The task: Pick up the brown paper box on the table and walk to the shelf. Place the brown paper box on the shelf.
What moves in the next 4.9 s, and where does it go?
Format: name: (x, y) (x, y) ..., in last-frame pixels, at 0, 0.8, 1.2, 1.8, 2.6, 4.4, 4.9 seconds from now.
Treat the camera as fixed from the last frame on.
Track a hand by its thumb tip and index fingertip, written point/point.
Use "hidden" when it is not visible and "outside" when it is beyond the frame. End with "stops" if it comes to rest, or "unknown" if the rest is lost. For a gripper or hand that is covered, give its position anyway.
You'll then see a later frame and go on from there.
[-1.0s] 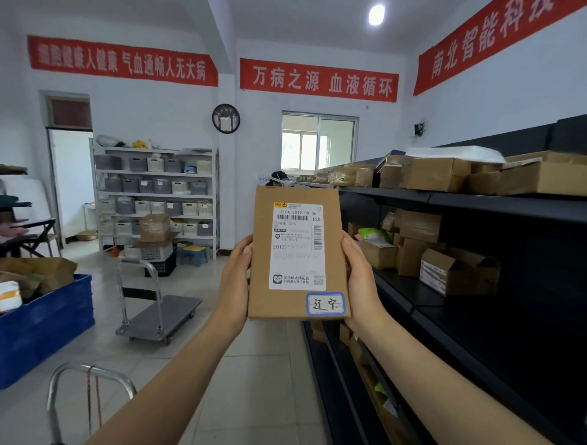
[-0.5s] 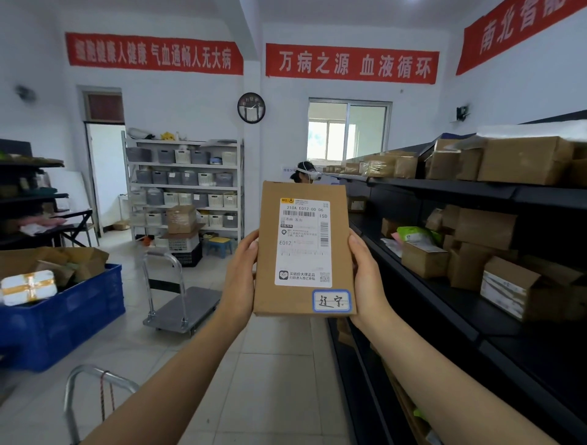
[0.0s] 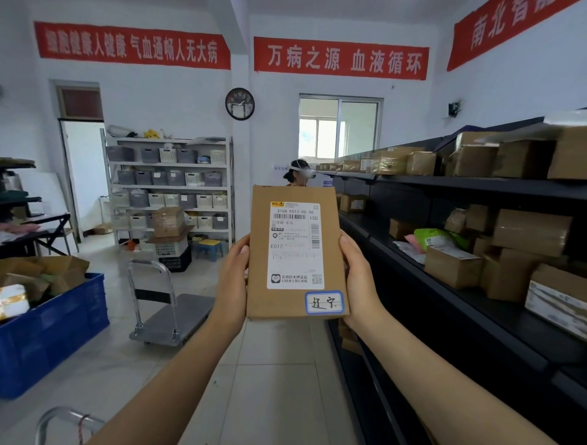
brown paper box with shipping label and blue-edged sticker: (296, 251) (301, 224) (286, 216) (289, 215) (301, 208) (396, 341) (430, 337)
left hand: (252, 246)/(263, 236) (275, 220)/(275, 213) (262, 211)/(264, 206) (271, 212)/(274, 208) (287, 204)/(291, 201) (389, 302)/(395, 317) (422, 307)/(431, 324)
right hand: (338, 239)/(326, 229) (328, 213)/(319, 206) (309, 209)/(302, 206) (309, 207)/(305, 203) (318, 203)/(314, 201) (413, 357)/(410, 353) (447, 340)/(449, 343)

